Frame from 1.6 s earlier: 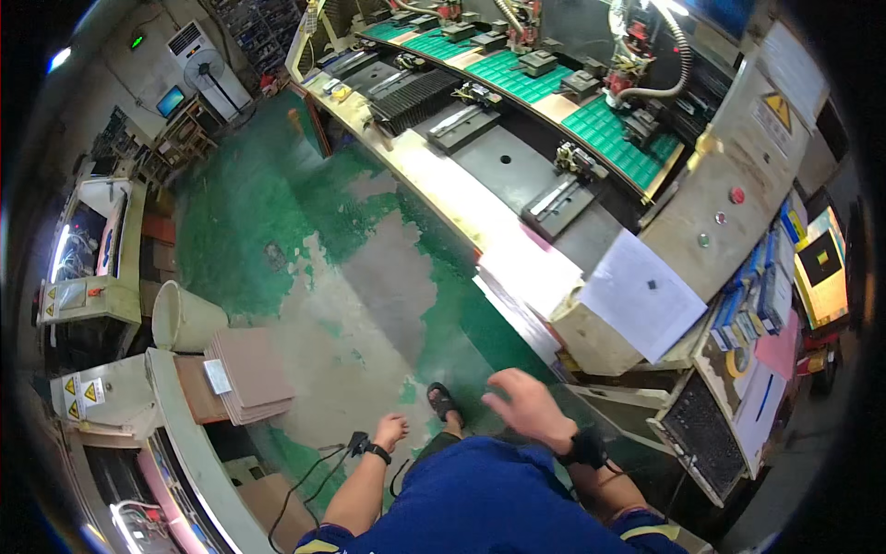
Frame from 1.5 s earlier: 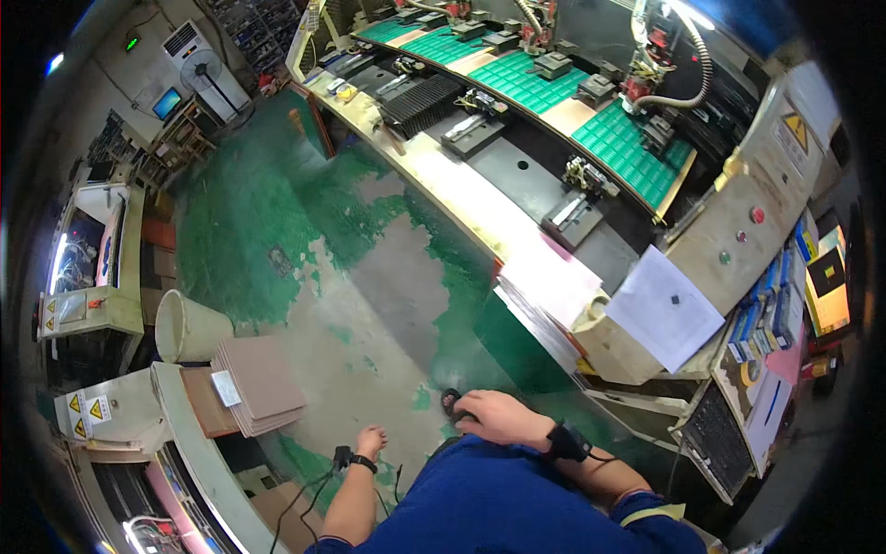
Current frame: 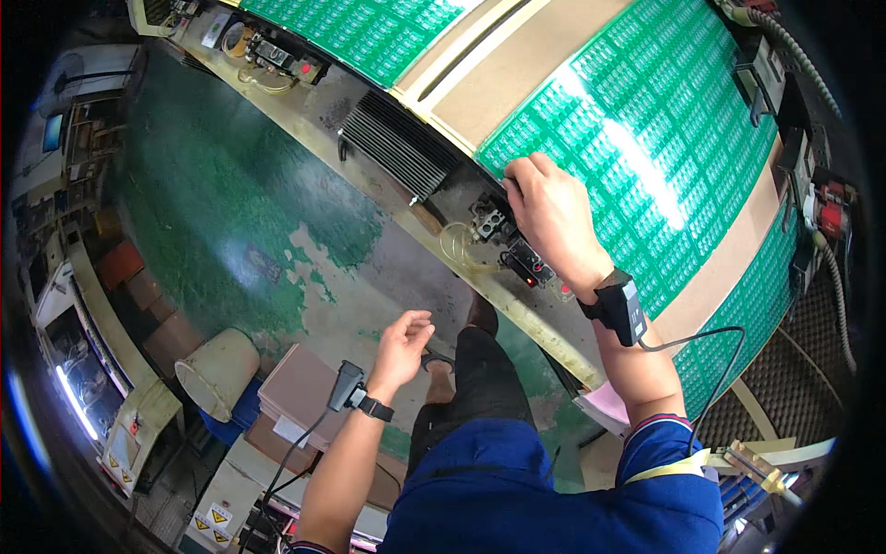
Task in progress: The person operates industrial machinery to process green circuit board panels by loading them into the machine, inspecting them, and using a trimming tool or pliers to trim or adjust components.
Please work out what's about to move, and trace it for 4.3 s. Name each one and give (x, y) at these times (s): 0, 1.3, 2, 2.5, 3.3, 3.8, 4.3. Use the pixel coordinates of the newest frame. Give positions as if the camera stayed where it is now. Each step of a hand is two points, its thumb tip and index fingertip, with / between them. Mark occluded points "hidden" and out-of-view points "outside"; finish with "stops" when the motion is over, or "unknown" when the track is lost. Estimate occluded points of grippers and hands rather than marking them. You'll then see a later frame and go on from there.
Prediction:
green circuit board panel: (644, 145) (644, 145) (647, 157) (646, 150) (645, 154) (644, 152) (650, 163)
left hand: (432, 328)/(430, 315) (463, 217)/(457, 175) (465, 180)/(474, 151) (493, 188)/(503, 164) (505, 175)/(505, 171) (500, 179)/(503, 172) (504, 176)/(506, 164)
right hand: (514, 183)/(521, 181) (543, 184)/(548, 181) (511, 179)/(520, 185) (517, 189)/(527, 195) (507, 194)/(523, 188) (524, 190)/(532, 186) (513, 273)/(519, 263)

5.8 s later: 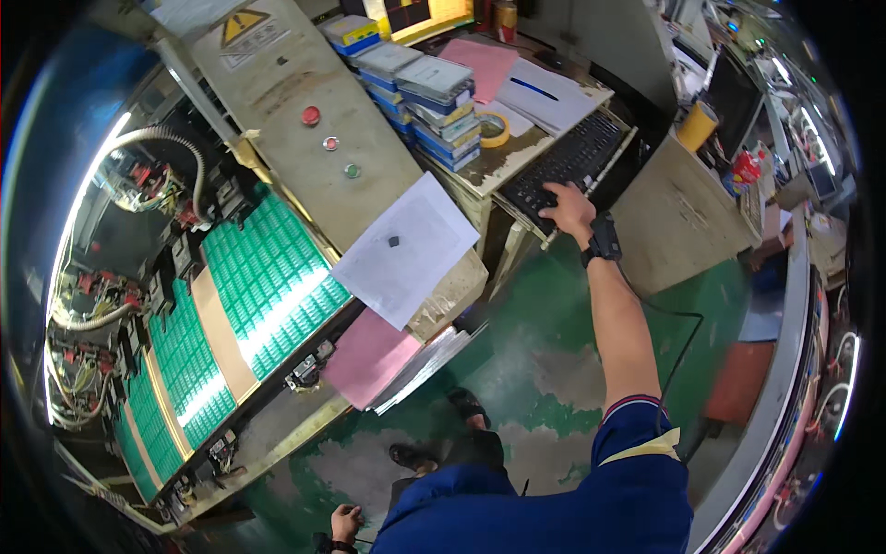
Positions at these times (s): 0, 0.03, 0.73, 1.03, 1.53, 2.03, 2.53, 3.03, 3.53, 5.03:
green circuit board panel: (187, 357) (187, 357) (187, 357) (187, 357) (196, 368) (196, 375) (195, 375) (176, 378) (215, 364) (200, 375)
left hand: (359, 509)/(357, 509) (361, 509)/(359, 510) (293, 481)/(284, 477) (210, 459)/(203, 457) (205, 453)/(201, 449) (193, 452)/(192, 446) (194, 445)/(195, 443) (170, 447)/(171, 441) (229, 450)/(230, 443) (192, 450)/(196, 441)
right hand: (539, 215)/(542, 185) (541, 216)/(543, 186) (331, 430)/(332, 424) (262, 407)/(258, 403) (256, 406)/(261, 393) (261, 408)/(266, 397) (252, 396)/(256, 391) (216, 385)/(216, 385) (268, 358)/(273, 354) (236, 357)/(236, 351)

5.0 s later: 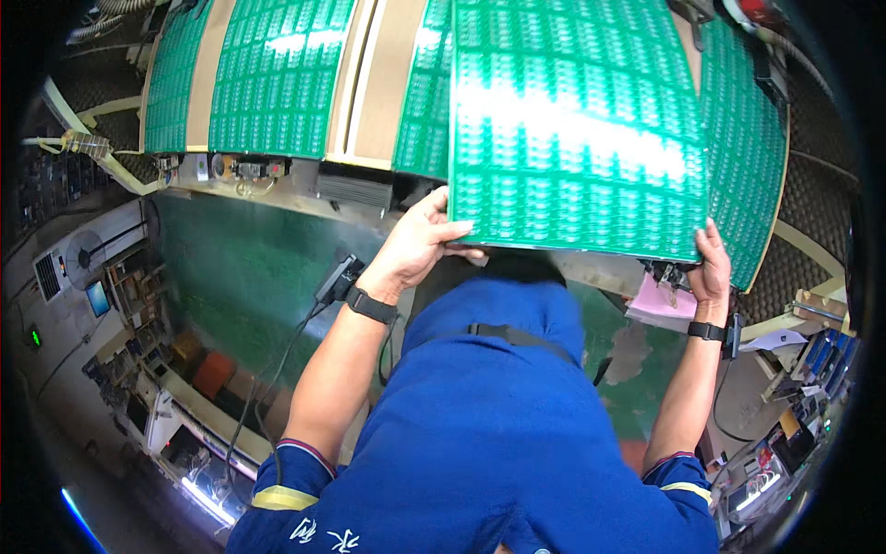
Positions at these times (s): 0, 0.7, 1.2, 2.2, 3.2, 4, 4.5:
green circuit board panel: (579, 111) (566, 108) (548, 308) (600, 468) (622, 464) (623, 347) (637, 402)
left hand: (472, 222)/(478, 198) (436, 250)/(436, 240) (429, 410)/(434, 387) (543, 548)/(546, 543) (555, 537)/(550, 531) (515, 464)/(519, 443) (531, 482)/(529, 463)
right hand: (698, 231)/(695, 214) (637, 259)/(636, 258) (531, 406)/(533, 400) (544, 517)/(552, 535) (557, 512)/(569, 526) (641, 351)/(650, 340) (681, 391)/(683, 373)

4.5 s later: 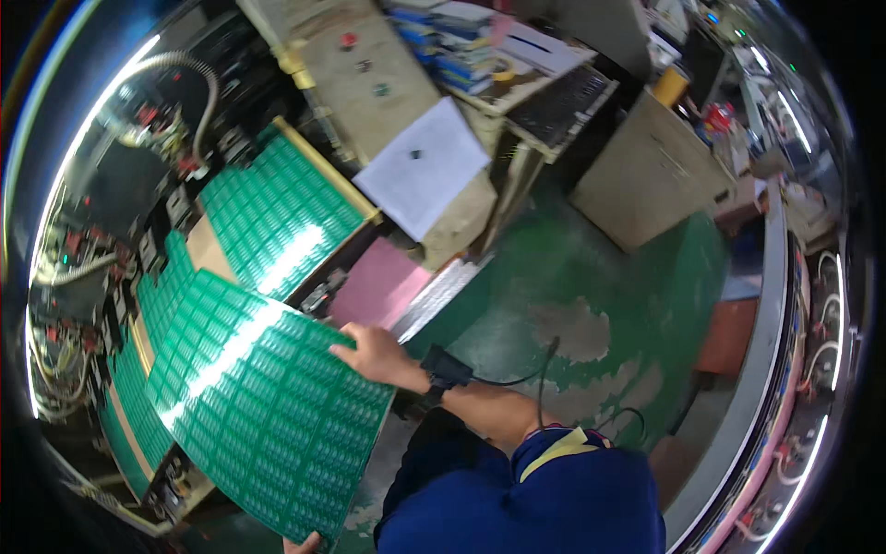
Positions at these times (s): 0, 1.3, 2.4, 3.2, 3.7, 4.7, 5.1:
green circuit board panel: (263, 402) hidden (612, 383) (608, 350) (686, 265) (757, 351) (756, 368)
white work glove: hidden (703, 115) (703, 99) (692, 93) hidden hidden hidden
left hand: (307, 528)/(303, 514) (638, 439)/(618, 443) (633, 435)/(628, 428) (632, 400)/(629, 392) (721, 312)/(713, 314) (762, 357)/(750, 348) (762, 369)/(750, 361)
right hand: (339, 346)/(347, 332) (724, 120)/(721, 117) (714, 92)/(708, 92) (693, 113)/(693, 115) (703, 118)/(697, 111) (757, 314)/(763, 310) (756, 323)/(764, 324)

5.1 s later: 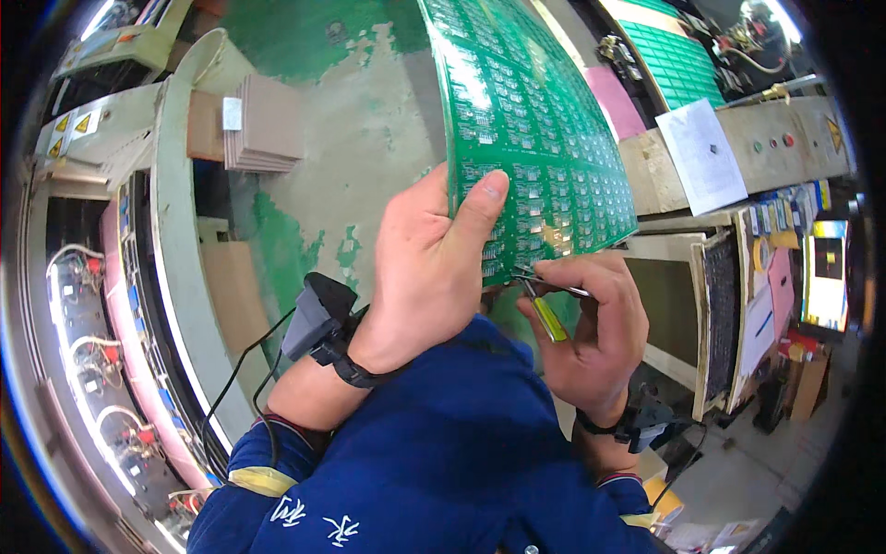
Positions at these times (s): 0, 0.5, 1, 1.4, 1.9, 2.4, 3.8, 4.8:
green circuit board panel: (533, 138) (504, 142) (445, 152) (443, 173) (430, 214) (447, 216) (439, 255) (469, 57)
small pliers with yellow-green handle: (545, 301) (538, 302) (717, 170) (524, 282) (471, 323) (480, 326) hidden hidden
left hand: (496, 173)/(522, 174) (471, 186)/(494, 190) (416, 231)/(417, 231) (365, 217)/(387, 207) (379, 251)/(395, 241) (400, 252)/(419, 242) (390, 211)/(393, 219) (437, 27)/(440, 18)
right hand: (528, 296)/(556, 267) (537, 297)/(535, 278) (660, 212)/(673, 195) (509, 313)/(523, 237) (463, 339)/(468, 294) (472, 339)/(475, 297) (551, 507)/(550, 505) (491, 82)/(487, 66)

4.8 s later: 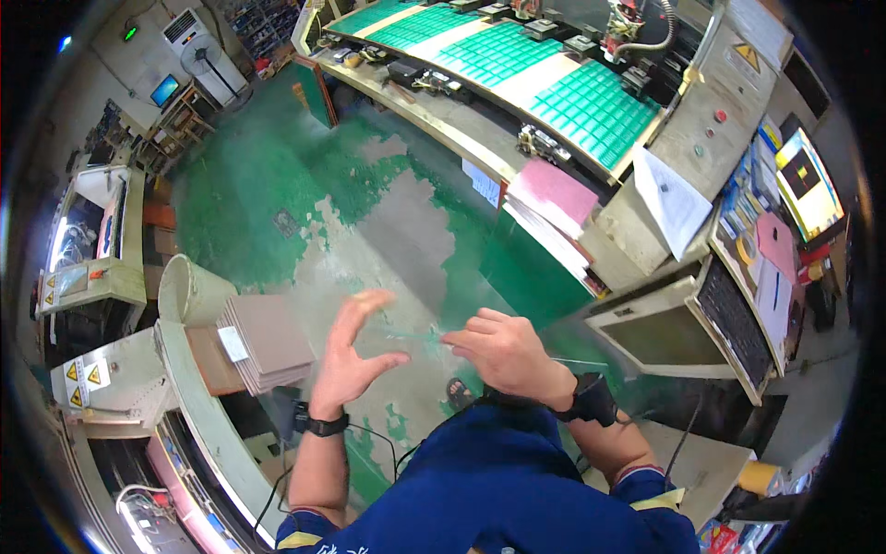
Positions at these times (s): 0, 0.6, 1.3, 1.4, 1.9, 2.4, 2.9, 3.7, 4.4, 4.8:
green circuit board panel: (436, 338) (311, 107) (410, 41) (422, 50) (435, 53) (461, 65) (465, 67) (465, 70) (501, 99) (503, 90)
left hand: (396, 327)/(391, 308) (220, 77)/(218, 82) (338, 17)/(346, 22) (362, 18)/(368, 21) (382, 12)/(384, 11) (397, 20)/(396, 19) (403, 15)/(402, 15) (403, 19)/(401, 20) (430, 67)/(426, 67) (437, 77)/(432, 77)
right hand: (465, 352)/(455, 340) (432, 94)/(436, 96) (498, 102)/(501, 118) (518, 119)/(516, 133) (538, 115)/(537, 129) (571, 135)/(574, 145) (571, 139)/(574, 150) (571, 142)/(574, 154) (614, 152)/(611, 164) (583, 127)/(587, 135)

